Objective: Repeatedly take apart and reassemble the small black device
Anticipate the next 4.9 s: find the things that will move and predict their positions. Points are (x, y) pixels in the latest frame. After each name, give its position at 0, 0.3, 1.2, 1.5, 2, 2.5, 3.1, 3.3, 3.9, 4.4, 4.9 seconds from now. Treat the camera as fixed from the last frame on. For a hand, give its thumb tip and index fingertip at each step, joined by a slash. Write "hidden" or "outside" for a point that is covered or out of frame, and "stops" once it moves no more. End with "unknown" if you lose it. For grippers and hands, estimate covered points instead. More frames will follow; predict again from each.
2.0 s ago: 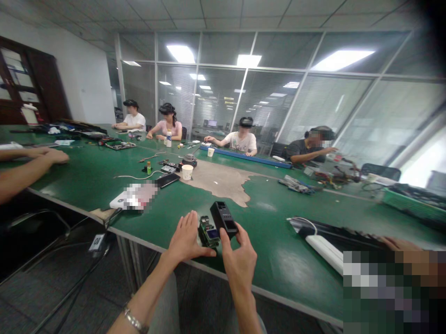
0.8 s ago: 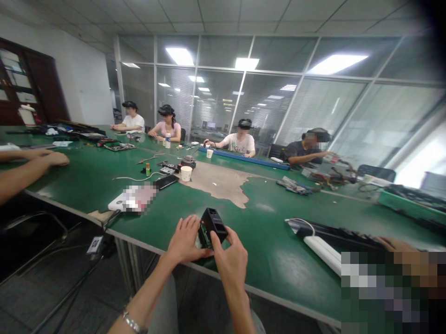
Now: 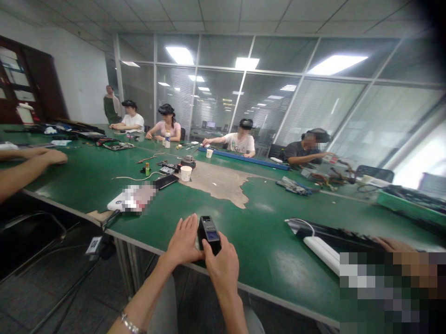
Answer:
black plastic device casing: (209, 234) (218, 223) (229, 235) (233, 228) (216, 223) (212, 233) (218, 224) (231, 227) (229, 237) (230, 226) (215, 224)
left hand: (204, 250)/(198, 216) (209, 254)/(200, 219) (213, 252)/(205, 221) (212, 251)/(206, 223) (210, 248)/(203, 221) (202, 249)/(201, 219) (210, 253)/(205, 223) (214, 253)/(206, 222) (214, 251)/(205, 222) (213, 250)/(206, 223) (209, 247)/(202, 220)
right hand: (208, 240)/(216, 231) (218, 234)/(227, 225) (227, 244)/(240, 235) (232, 238)/(240, 234) (215, 231)/(223, 226) (209, 242)/(222, 232) (215, 234)/(225, 225) (228, 235)/(238, 229) (227, 245)/(245, 236) (228, 236)/(239, 231) (212, 230)/(223, 224)

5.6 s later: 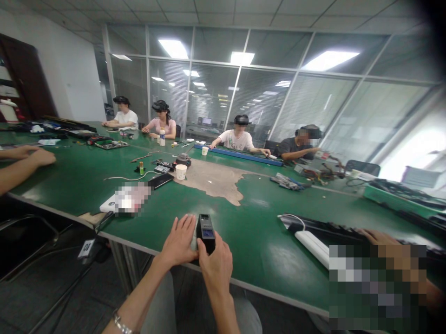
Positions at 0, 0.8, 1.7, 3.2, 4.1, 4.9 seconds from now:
black plastic device casing: (206, 232) (227, 235) (216, 223) (227, 229) (222, 226) (208, 233)
left hand: (197, 249)/(196, 219) (208, 250)/(200, 222) (207, 251)/(200, 224) (207, 254)/(199, 221) (207, 251)/(200, 224) (199, 250)/(198, 223)
right hand: (204, 240)/(214, 231) (226, 241)/(235, 235) (214, 233)/(224, 226) (224, 236)/(235, 230) (222, 237)/(230, 230) (207, 243)/(216, 233)

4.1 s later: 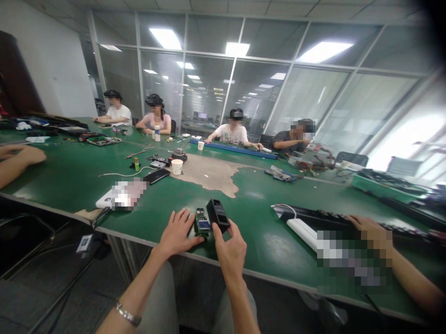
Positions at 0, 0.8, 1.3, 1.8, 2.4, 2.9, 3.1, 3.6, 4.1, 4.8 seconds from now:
black plastic device casing: (217, 215) (204, 223) (219, 210) (223, 224) (221, 215) (205, 220) (202, 222) (203, 217) (223, 223) (224, 226)
right hand: (217, 225)/(225, 219) (203, 232)/(212, 222) (217, 222)/(226, 214) (221, 231)/(234, 222) (222, 224)/(229, 218) (204, 227)/(211, 220) (201, 230)/(209, 222) (201, 225)/(210, 216) (222, 231)/(230, 224) (222, 232)/(231, 226)

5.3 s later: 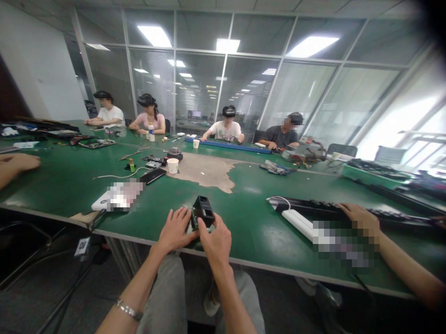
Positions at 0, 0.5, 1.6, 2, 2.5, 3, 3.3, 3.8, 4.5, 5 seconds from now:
black plastic device casing: (203, 211) (198, 216) (216, 218) (217, 218) (202, 211) (198, 217) (198, 217) (217, 217) (219, 217) (200, 217)
left hand: (198, 230)/(193, 211) (192, 230)/(185, 201) (201, 232)/(192, 209) (201, 231)/(193, 210) (199, 231)/(193, 210) (190, 233)/(189, 206) (193, 233)/(192, 210) (202, 235)/(193, 210) (202, 233)/(195, 211) (195, 237)/(191, 211)
right hand: (203, 219)/(211, 213) (197, 224)/(204, 220) (215, 223)/(223, 218) (216, 225)/(226, 217) (200, 215)/(207, 211) (194, 226)/(209, 213) (195, 222)/(204, 214) (216, 222)/(224, 215) (217, 222)/(225, 218) (198, 222)/(206, 216)

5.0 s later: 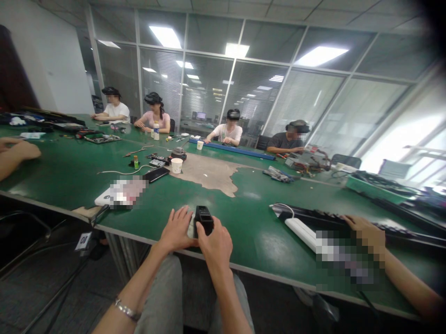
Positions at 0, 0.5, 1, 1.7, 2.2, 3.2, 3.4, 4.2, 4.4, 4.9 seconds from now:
black plastic device casing: (204, 220) (204, 222) (226, 224) (229, 217) (210, 217) (216, 212) (228, 221) (223, 215) (213, 216) (209, 223)
left hand: (198, 240)/(194, 213) (198, 241)/(196, 210) (207, 239)/(199, 214) (211, 236)/(203, 217) (204, 241)/(199, 211) (208, 241)/(201, 215) (210, 239)/(203, 217) (208, 237)/(204, 222) (207, 239)/(204, 222) (201, 239)/(197, 208)
right hand: (202, 224)/(210, 219) (201, 227)/(209, 220) (223, 230)/(231, 224) (229, 227)/(236, 221) (209, 226)/(217, 220) (215, 222)/(223, 214) (227, 227)/(234, 220) (224, 222)/(230, 218) (212, 221)/(219, 217) (207, 230)/(219, 222)

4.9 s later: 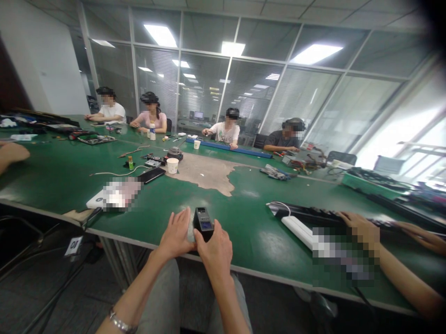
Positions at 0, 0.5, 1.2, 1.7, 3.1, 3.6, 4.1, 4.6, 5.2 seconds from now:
black plastic device casing: (203, 224) (219, 216) (223, 224) (207, 215) (206, 219) (222, 223) (223, 223) (207, 217) (206, 224)
left hand: (196, 240)/(192, 209) (204, 243)/(195, 212) (205, 238)/(198, 216) (204, 240)/(198, 218) (201, 244)/(195, 212) (206, 241)/(198, 214) unknown
right hand: (201, 232)/(214, 222) (218, 222)/(227, 216) (221, 231)/(234, 223) (208, 220)/(215, 216) (205, 227)/(211, 219) (222, 227)/(229, 221) (223, 229)/(230, 221) (207, 224)/(215, 216) (202, 233)/(220, 219)

